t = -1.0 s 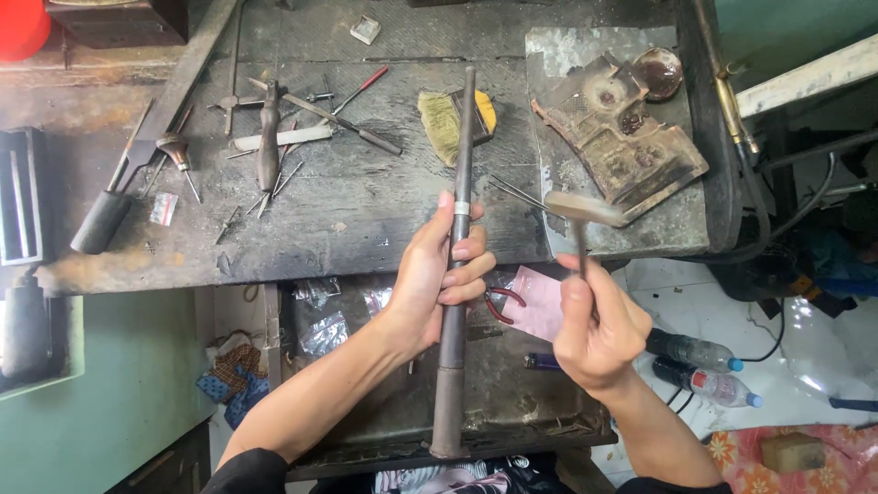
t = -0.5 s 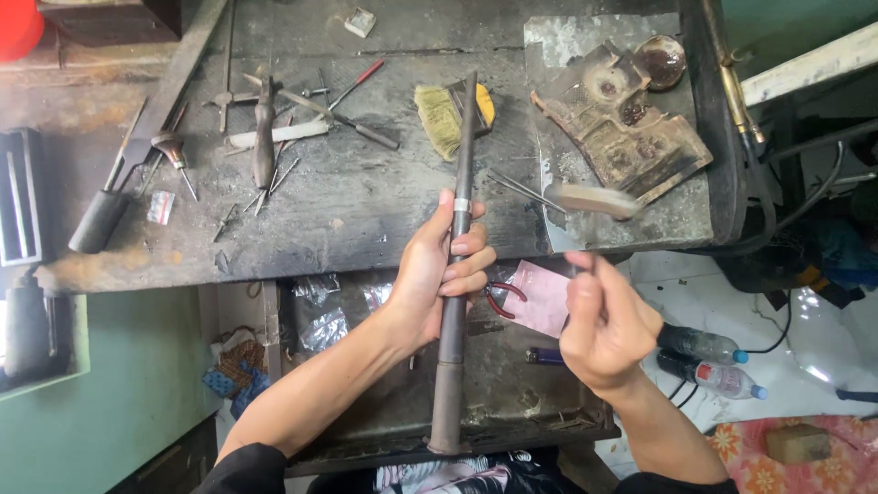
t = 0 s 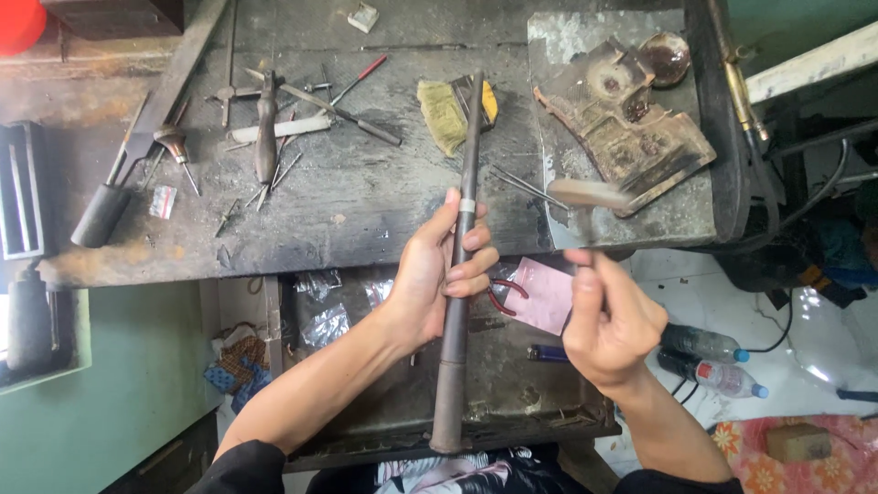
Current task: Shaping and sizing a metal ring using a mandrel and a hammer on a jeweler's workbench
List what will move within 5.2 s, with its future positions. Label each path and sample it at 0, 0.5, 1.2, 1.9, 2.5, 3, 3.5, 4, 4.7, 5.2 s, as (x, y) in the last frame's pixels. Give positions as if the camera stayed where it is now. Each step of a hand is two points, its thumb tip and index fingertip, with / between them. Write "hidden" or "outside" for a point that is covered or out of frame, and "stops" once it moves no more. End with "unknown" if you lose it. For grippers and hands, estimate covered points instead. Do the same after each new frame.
tapered steel ring mandrel: (461, 263) (462, 260) (460, 262) (454, 272) (447, 266) (443, 272) (444, 272) (447, 271) (454, 265) (493, 239)
small jeweler's hammer: (591, 240) (583, 246) (539, 246) (512, 249) (589, 249) (589, 249) (582, 258) (532, 252) (536, 277) (557, 293)
wide silver ring: (468, 206) (467, 211) (464, 214) (459, 213) (458, 210) (456, 211) (457, 214) (460, 214) (462, 218) (497, 250)
left hand: (453, 189)/(481, 214) (457, 195)/(466, 220) (451, 195)/(473, 218) (444, 197)/(459, 231) (443, 191)/(461, 223) (440, 191)/(470, 220) (443, 196)/(470, 229) (443, 194)/(470, 231) (447, 202)/(478, 221) (499, 254)/(512, 245)
right hand: (573, 275)/(555, 274) (570, 274)/(553, 268) (559, 269)/(544, 267) (548, 269)/(533, 275) (563, 273)/(546, 276) (564, 273)/(547, 276) (561, 273)/(547, 275) (557, 277)/(542, 275) (518, 314)/(520, 320) (523, 336)/(542, 343)

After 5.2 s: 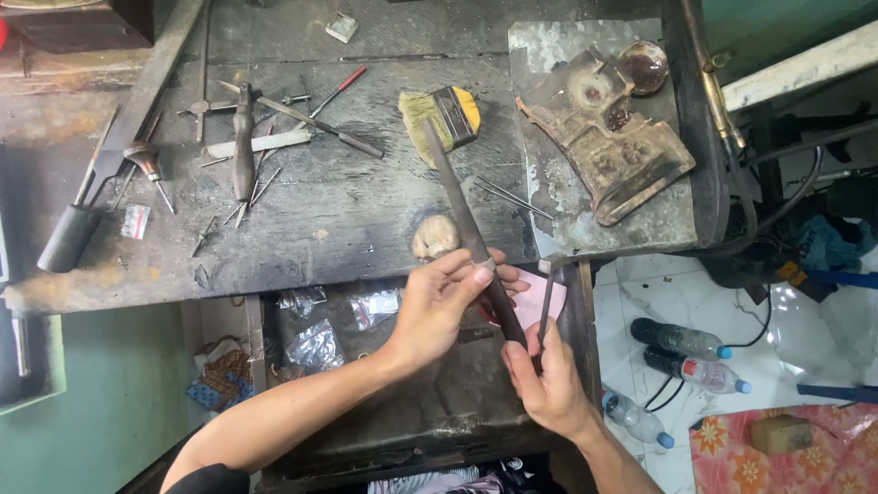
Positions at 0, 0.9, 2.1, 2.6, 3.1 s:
tapered steel ring mandrel: (480, 255) (534, 162) (521, 154) stops
small jeweler's hammer: (546, 306) (593, 181) (497, 156) stops
wide silver ring: (484, 268) (390, 247) (390, 244) (387, 251) (386, 256)
left hand: (486, 271)/(500, 262) (398, 267)/(387, 223) (394, 256)/(367, 208) (389, 265)/(370, 223) (389, 268)/(385, 242)
right hand: (512, 349)/(532, 356) (554, 210)/(587, 224) unknown

